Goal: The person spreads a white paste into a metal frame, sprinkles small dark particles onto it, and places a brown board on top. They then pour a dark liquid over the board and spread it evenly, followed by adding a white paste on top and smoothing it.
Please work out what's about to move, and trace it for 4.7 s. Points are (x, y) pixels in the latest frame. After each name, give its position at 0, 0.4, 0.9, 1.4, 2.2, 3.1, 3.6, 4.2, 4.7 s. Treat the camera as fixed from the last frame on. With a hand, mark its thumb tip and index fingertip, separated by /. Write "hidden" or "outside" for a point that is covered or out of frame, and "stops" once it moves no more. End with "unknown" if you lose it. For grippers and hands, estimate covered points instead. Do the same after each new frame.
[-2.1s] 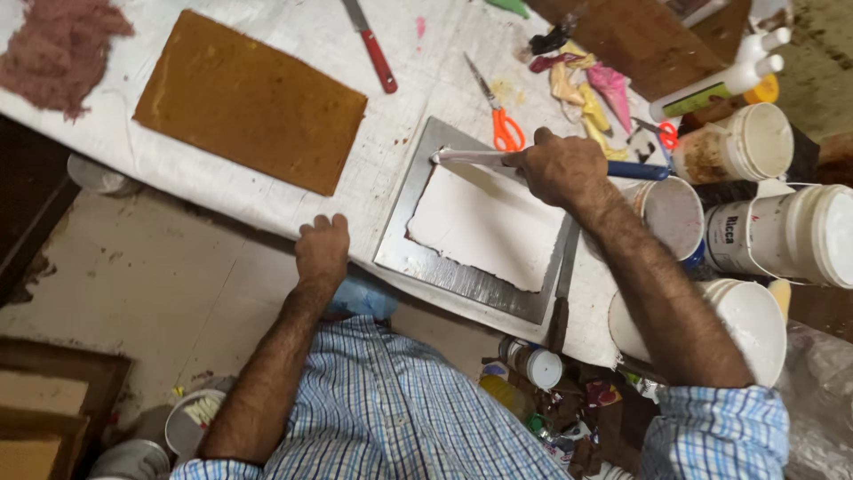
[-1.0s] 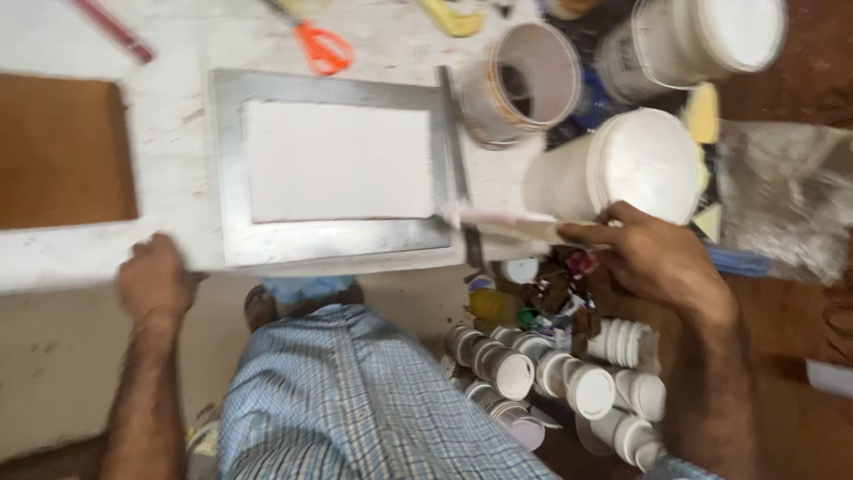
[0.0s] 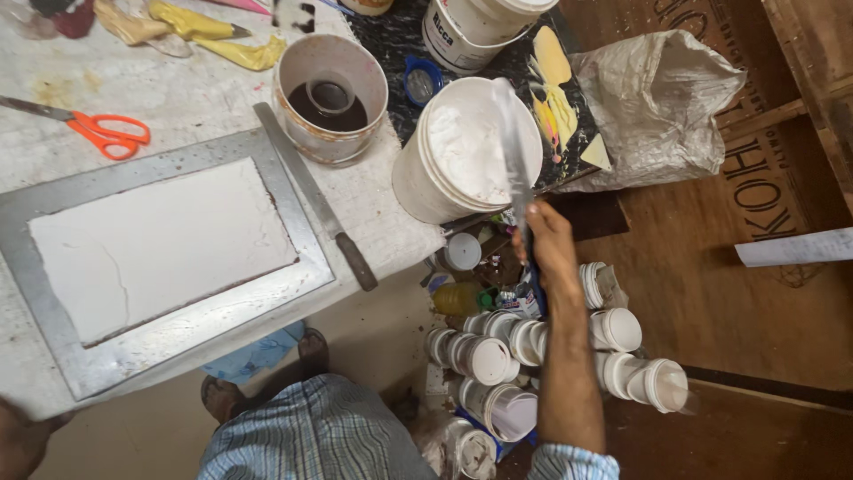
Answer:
blue-handled palette knife: (521, 193) (557, 302) (387, 320) (381, 173) (299, 334) (360, 297) (288, 244) (261, 159) (287, 199)
left hand: (81, 402)/(29, 410) (93, 405)/(38, 407) (113, 402)/(54, 402) (114, 414)/(56, 413) (127, 388)/(75, 384) (113, 404)/(54, 405) (122, 400)/(75, 397) (117, 408)/(81, 397) (105, 390)/(83, 375)
right hand: (533, 209)/(519, 218) (568, 314)/(558, 328) (368, 339)/(367, 311) (329, 193)/(303, 159) (305, 366)/(262, 354) (349, 333)/(325, 313) (260, 289)/(237, 270) (157, 217)/(145, 206) (139, 279)/(106, 295)

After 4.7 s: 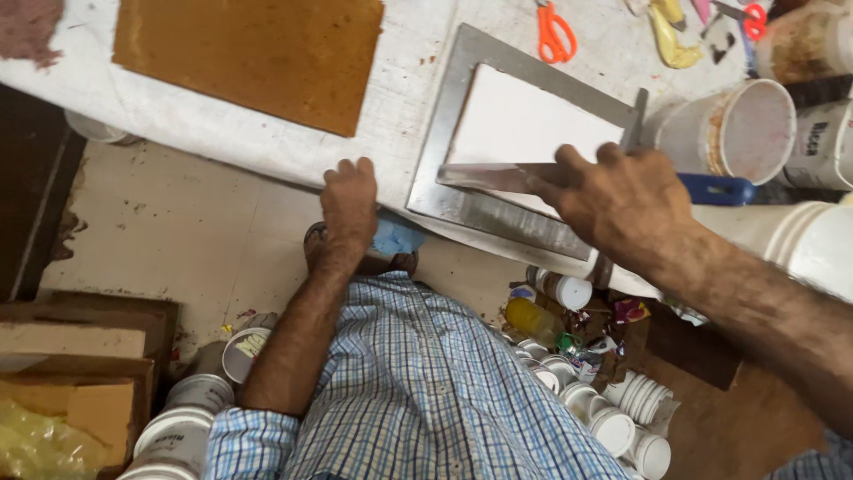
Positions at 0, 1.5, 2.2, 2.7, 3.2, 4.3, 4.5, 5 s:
blue-handled palette knife: (586, 181) outside (851, 281) (832, 254) stops
left hand: (357, 197)/(362, 177) (323, 194)/(293, 157) (320, 191)/(290, 163) unknown
right hand: (575, 196)/(521, 176) (777, 295)/(819, 290) (527, 322)/(533, 316) (576, 281)/(607, 279) (557, 266)/(573, 249) (600, 225)/(595, 220) (614, 232)/(606, 227) (607, 265)/(603, 260)

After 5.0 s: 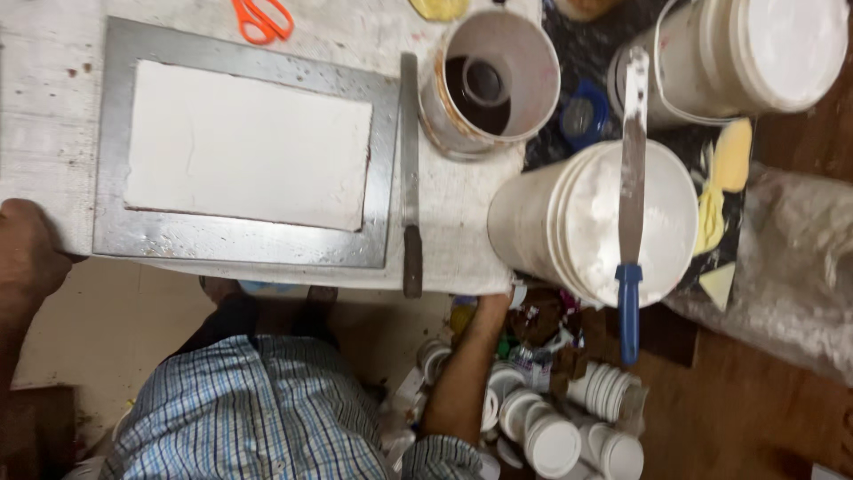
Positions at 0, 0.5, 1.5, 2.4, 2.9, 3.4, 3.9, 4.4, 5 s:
small dark chocolate chips: hidden (488, 338) (350, 115) (344, 115) (368, 100) (394, 195) (358, 172) (401, 158) (322, 192)
right hand: (512, 253)/(507, 248) (501, 325)/(496, 319) (330, 112)/(323, 102) (322, 118)/(317, 103) (343, 88)/(339, 84) (371, 191)/(364, 180) (333, 163)/(328, 160) (382, 151)/(379, 144) (296, 192)/(290, 181)

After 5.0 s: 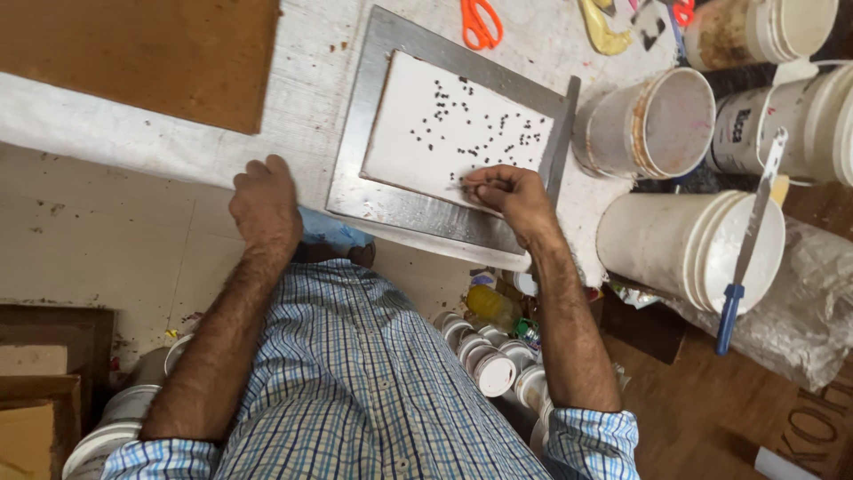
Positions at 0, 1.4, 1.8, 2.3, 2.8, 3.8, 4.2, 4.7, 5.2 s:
small dark chocolate chips: (471, 185) (445, 87) (445, 141) stops
left hand: (279, 196)/(275, 177) (290, 215)/(279, 186) (280, 197)/(276, 177) (249, 198)/(228, 175) (247, 195)/(224, 172) (268, 223)/(252, 197) (258, 213)/(248, 190) (261, 211)/(257, 187) (264, 206)/(260, 185)
right hand: (482, 189)/(473, 178) (454, 88)/(435, 82) (495, 141)/(492, 107) (523, 297)/(530, 287) (526, 263)/(530, 253) (560, 250)/(561, 241) (550, 301)/(549, 292) (431, 187)/(421, 177) (469, 161)/(465, 151)

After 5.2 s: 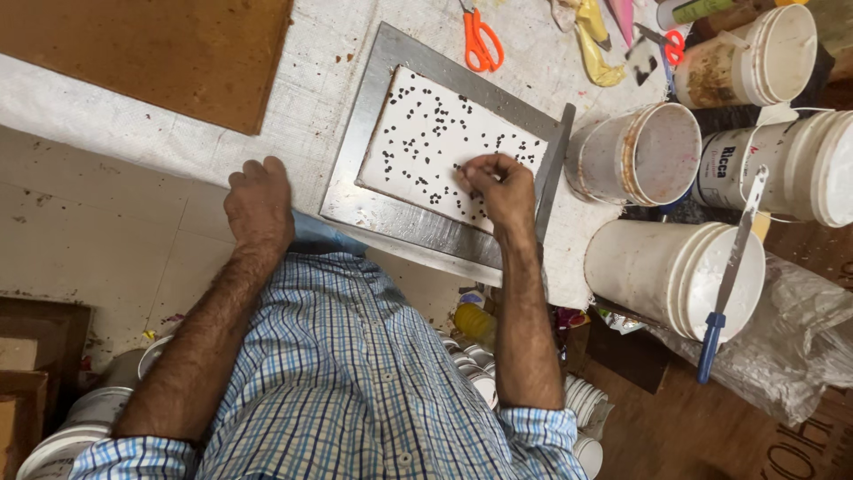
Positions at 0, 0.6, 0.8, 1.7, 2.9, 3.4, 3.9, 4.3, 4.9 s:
brown rectangular sponge cake sheet: (149, 48) (149, 48) (149, 48) (149, 48) (149, 48) (221, 58) (195, 96) (502, 193) (486, 177)
left hand: (272, 200)/(270, 180) (271, 199)/(270, 177) (271, 195)/(269, 176) (272, 192)/(271, 172) (307, 213)/(285, 180) (150, 18)/outside (131, 28)/outside (440, 157)/(432, 137) (431, 151)/(404, 123)
right hand: (472, 172)/(469, 163) (516, 133)/(518, 129) (534, 175)/(533, 168) (442, 192)/(433, 180) (537, 154)/(544, 131) (282, 88)/(321, 79) (313, 95)/(331, 74) (555, 204)/(568, 181) (544, 195)/(563, 187)

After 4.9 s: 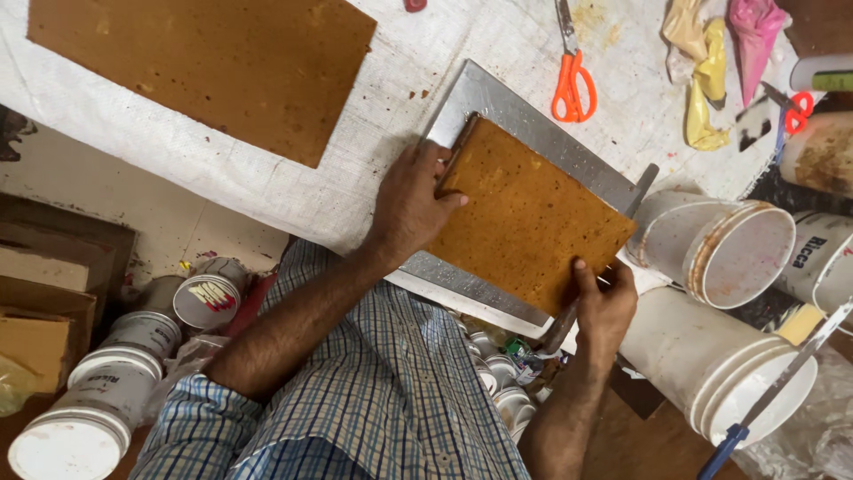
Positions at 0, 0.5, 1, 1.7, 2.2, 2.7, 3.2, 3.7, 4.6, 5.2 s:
brown rectangular sponge cake sheet: (526, 216) (517, 213) (520, 211) (486, 206) (489, 206) (494, 208) (508, 205) (512, 209) (505, 209) (492, 213)
left hand: (469, 201)/(447, 162) (481, 186)/(454, 155) (477, 178)/(466, 136) (494, 300)/(541, 239) (501, 294)/(543, 224) (532, 262)/(550, 204) (501, 243)/(532, 183) (517, 248)/(544, 182) (544, 277)/(577, 225) (542, 276)/(559, 227)
right hand: (582, 263)/(607, 257) (564, 248)/(598, 233) (523, 229)/(556, 201) (510, 302)/(539, 276) (511, 303)/(541, 275) (521, 310)/(540, 276) (517, 228)/(558, 196) (581, 244)/(599, 218) (540, 315)/(552, 294) (506, 314)/(518, 279)

